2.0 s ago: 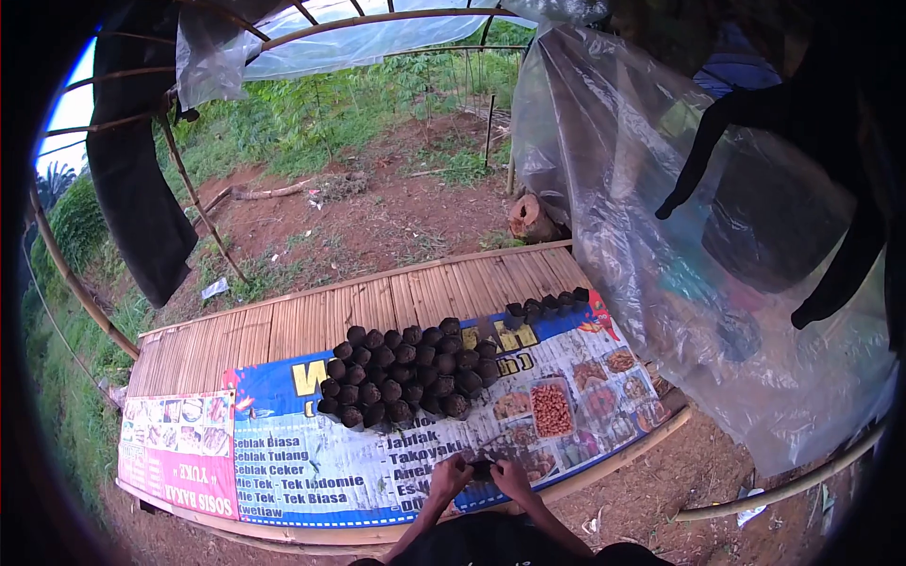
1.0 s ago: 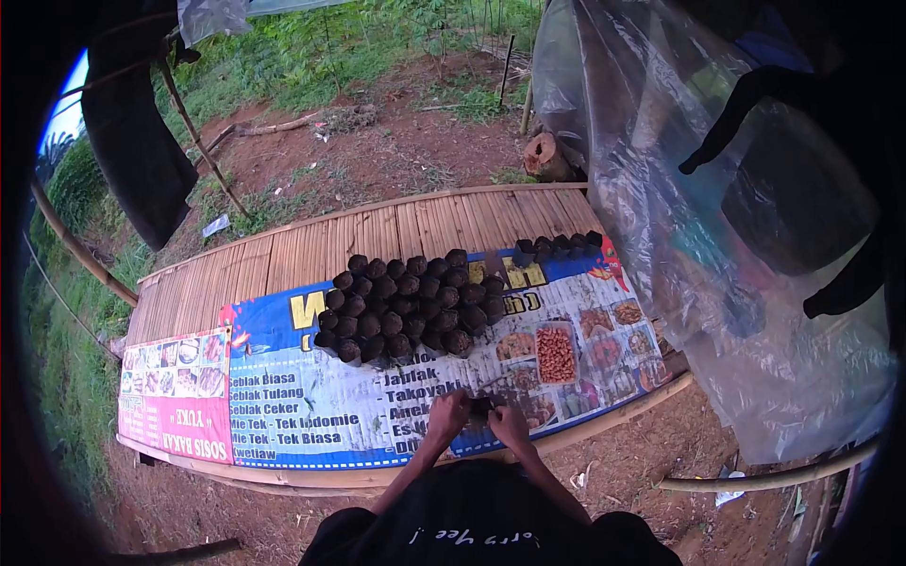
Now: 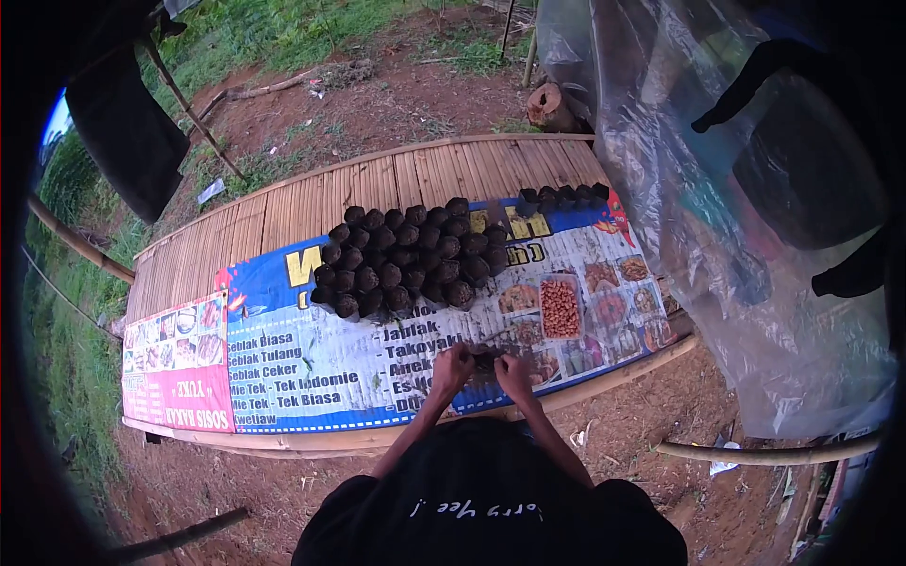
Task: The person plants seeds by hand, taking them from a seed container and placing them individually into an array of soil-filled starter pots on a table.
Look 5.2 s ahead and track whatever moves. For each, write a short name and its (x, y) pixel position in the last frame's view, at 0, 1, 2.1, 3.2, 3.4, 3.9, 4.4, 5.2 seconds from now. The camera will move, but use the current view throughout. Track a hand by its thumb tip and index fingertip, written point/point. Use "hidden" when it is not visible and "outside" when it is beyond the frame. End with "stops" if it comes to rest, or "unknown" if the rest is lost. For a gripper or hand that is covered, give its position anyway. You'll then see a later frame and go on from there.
left hand: (469, 358)/(466, 356) (476, 375)/(474, 365) (470, 368)/(468, 365) (466, 360)/(463, 357) (467, 366)/(463, 364) (466, 364)/(460, 361) (458, 353)/(453, 351) (462, 346)/(459, 346)
right hand: (496, 358)/(501, 365) (502, 375)/(509, 383) (498, 367)/(503, 373) (495, 364)/(501, 370) (493, 366)/(498, 373) (491, 362)/(496, 369) (488, 352)/(498, 365) (488, 353)/(495, 359)

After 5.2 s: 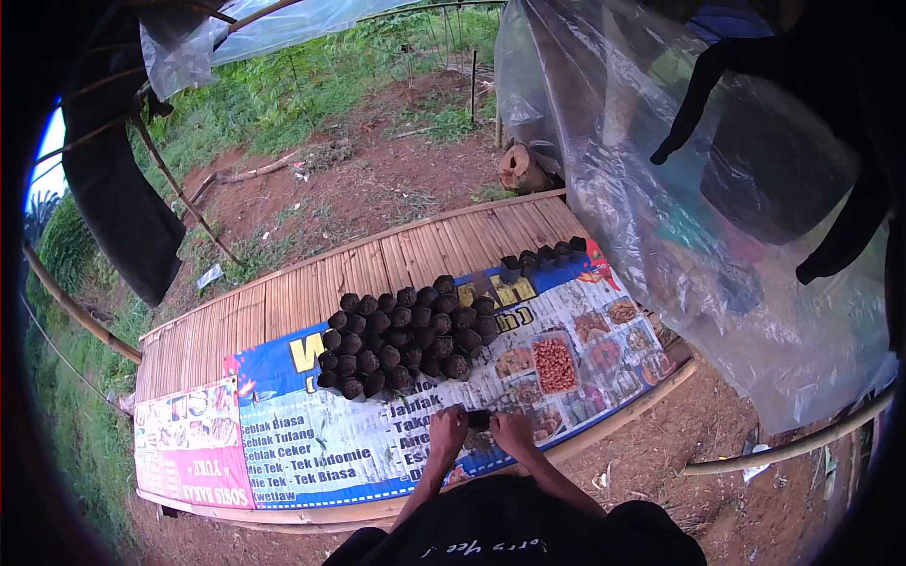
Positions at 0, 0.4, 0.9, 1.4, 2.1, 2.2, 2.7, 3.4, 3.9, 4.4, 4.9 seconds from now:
small black soil-filled starter pot: (478, 420) (484, 421) (488, 419) (487, 415) (488, 422) (486, 422) (488, 424) (562, 348) (597, 306) (595, 286) (588, 265)
left hand: (464, 414)/(462, 414) (466, 416)/(464, 414) (473, 419)/(471, 417) (475, 412)/(472, 411) (474, 420)/(470, 419) (473, 422)/(469, 422) (484, 441)/(475, 416) (556, 369)/(549, 343) (592, 322)/(586, 305) (592, 306)/(582, 288) (588, 288)/(574, 265)
right hand: (491, 417)/(498, 421) (495, 416)/(502, 418) (497, 416)/(504, 420) (494, 416)/(504, 422) (500, 421)/(507, 427) (501, 423)/(507, 431) (499, 432)/(498, 410) (560, 367)/(567, 342) (597, 324)/(602, 308) (597, 298)/(601, 284) (592, 278)/(595, 266)

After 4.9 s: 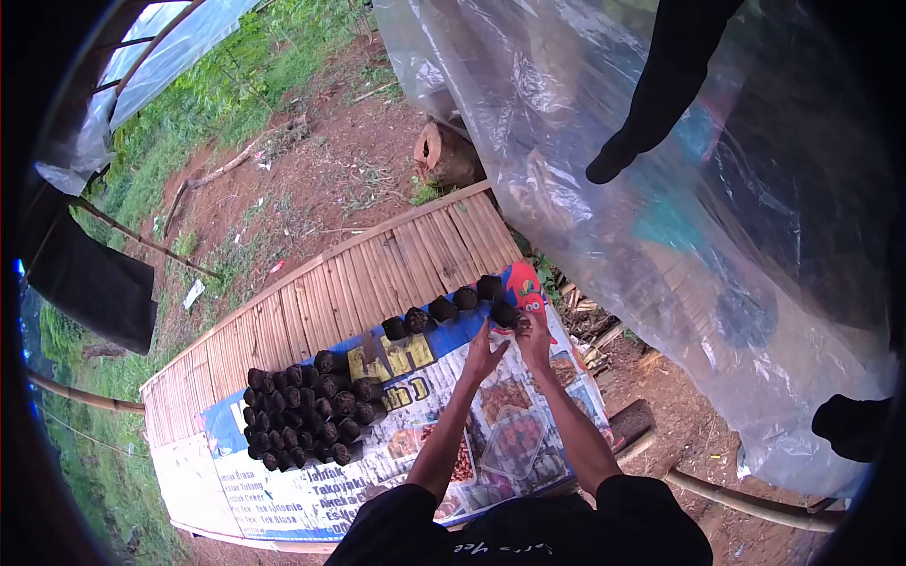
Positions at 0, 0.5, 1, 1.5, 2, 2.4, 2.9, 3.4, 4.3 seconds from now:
small black soil-filled starter pot: (367, 389) (367, 389) (367, 389) (367, 389) (367, 389) (367, 391) (395, 405) (366, 502) (357, 506)
left hand: (508, 344)/(489, 314) (461, 440)/(452, 429) (429, 493)/(426, 482) (390, 512)/(379, 493) (384, 516)/(375, 492) (383, 516)/(377, 491) (380, 511)/(378, 490) (361, 500)/(353, 486) (352, 501)/(345, 489)
right hand: (514, 331)/(520, 314) (507, 439)/(505, 434) (446, 486)/(442, 480) (393, 487)/(389, 473) (381, 394)/(396, 378) (377, 373)/(384, 375) (412, 386)/(417, 384) (380, 486)/(385, 483) (373, 499)/(380, 497)

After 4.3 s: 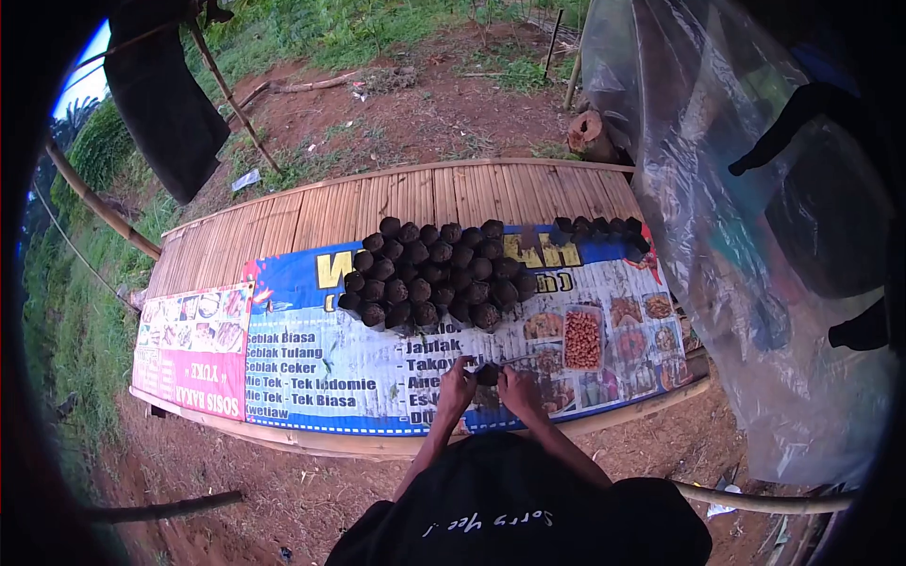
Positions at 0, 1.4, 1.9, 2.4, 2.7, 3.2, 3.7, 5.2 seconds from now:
left hand: (471, 376)/(469, 360) (479, 386)/(475, 371) (485, 400)/(486, 393) (480, 382)/(472, 375) (479, 381)/(473, 378) (478, 380)/(475, 377) (487, 395)/(493, 369) (491, 396)/(490, 369)
right hand: (500, 375)/(505, 375) (510, 379)/(511, 384) (528, 364)/(529, 355) (511, 374)/(512, 368) (496, 382)/(497, 373) stops

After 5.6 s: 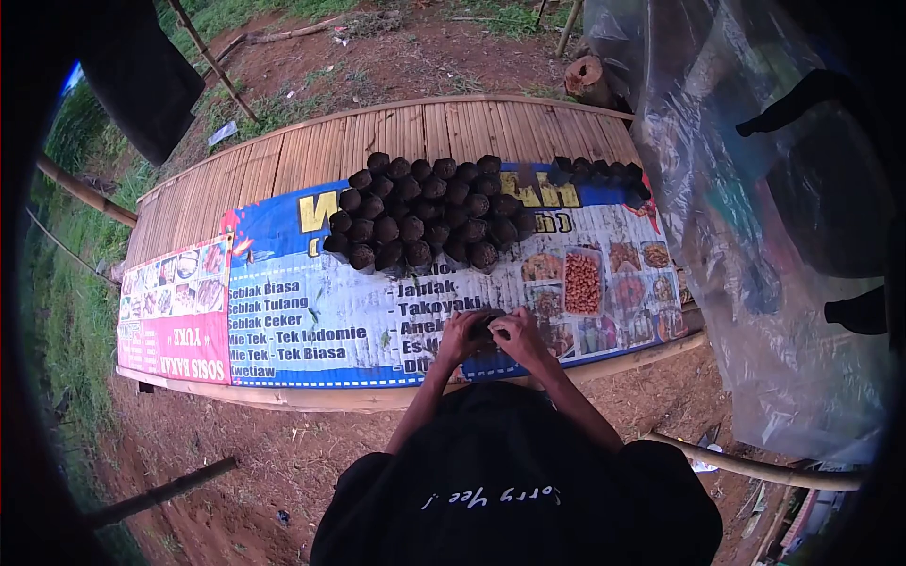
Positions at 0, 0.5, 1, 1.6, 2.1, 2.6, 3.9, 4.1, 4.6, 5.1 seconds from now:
left hand: (488, 341)/(486, 312) (488, 340)/(486, 311) (486, 342)/(486, 314) (487, 343)/(486, 315) (487, 340)/(486, 314) (487, 342)/(489, 315) (496, 315)/(488, 307) stops

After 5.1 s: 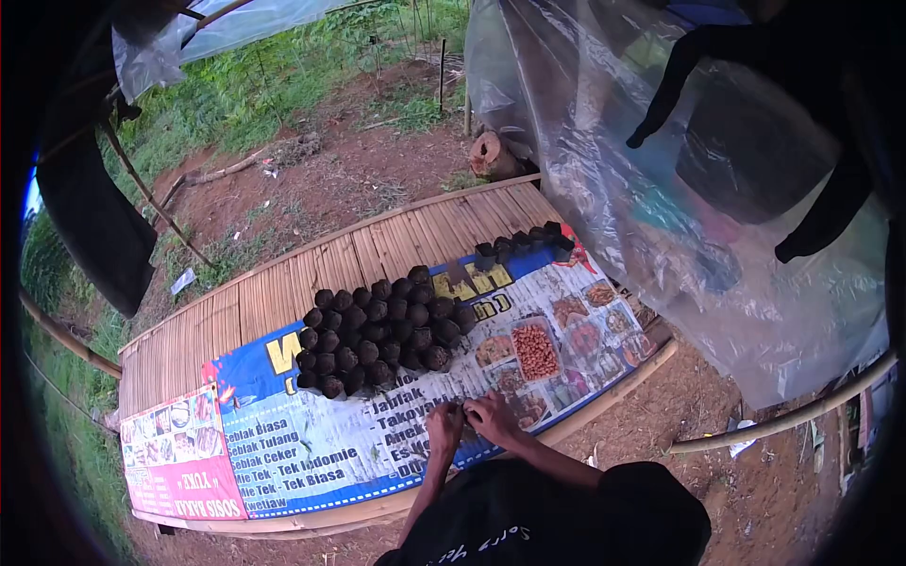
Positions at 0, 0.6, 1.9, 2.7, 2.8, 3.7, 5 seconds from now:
left hand: (459, 409)/(455, 407) (460, 409)/(458, 408) (459, 405)/(458, 404) (470, 425)/(464, 396) stops

